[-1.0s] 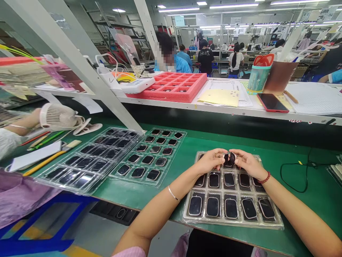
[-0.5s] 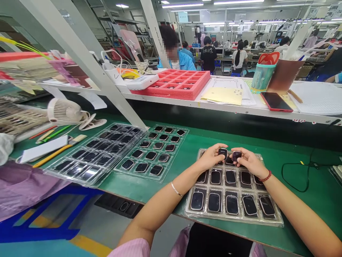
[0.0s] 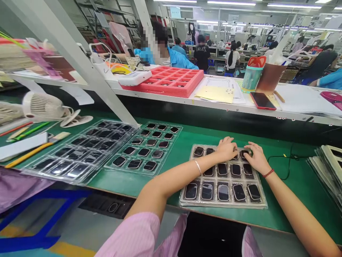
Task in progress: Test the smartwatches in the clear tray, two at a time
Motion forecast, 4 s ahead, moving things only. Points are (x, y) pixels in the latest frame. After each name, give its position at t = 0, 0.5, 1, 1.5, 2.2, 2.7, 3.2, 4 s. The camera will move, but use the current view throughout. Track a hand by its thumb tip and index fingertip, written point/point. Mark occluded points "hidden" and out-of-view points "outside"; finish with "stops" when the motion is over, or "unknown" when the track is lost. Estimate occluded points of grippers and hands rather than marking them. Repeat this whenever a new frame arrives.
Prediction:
black square smartwatch: (195, 169) (194, 170) (215, 149) stops
black square smartwatch: (208, 171) (209, 170) (229, 150) stops
left hand: (237, 152)/(237, 151) (196, 172)/(195, 168) (216, 148)/(219, 142) (216, 150)/(219, 146) (217, 152)/(219, 147) (215, 155)/(218, 148) (215, 156)/(218, 147) (218, 154)/(218, 143)
right hand: (245, 153)/(245, 150) (209, 172)/(208, 169) (229, 150)/(227, 143) (227, 153)/(224, 147) (227, 154)/(222, 147) (226, 157)/(222, 148) (226, 157)/(223, 150) (225, 155)/(222, 147)

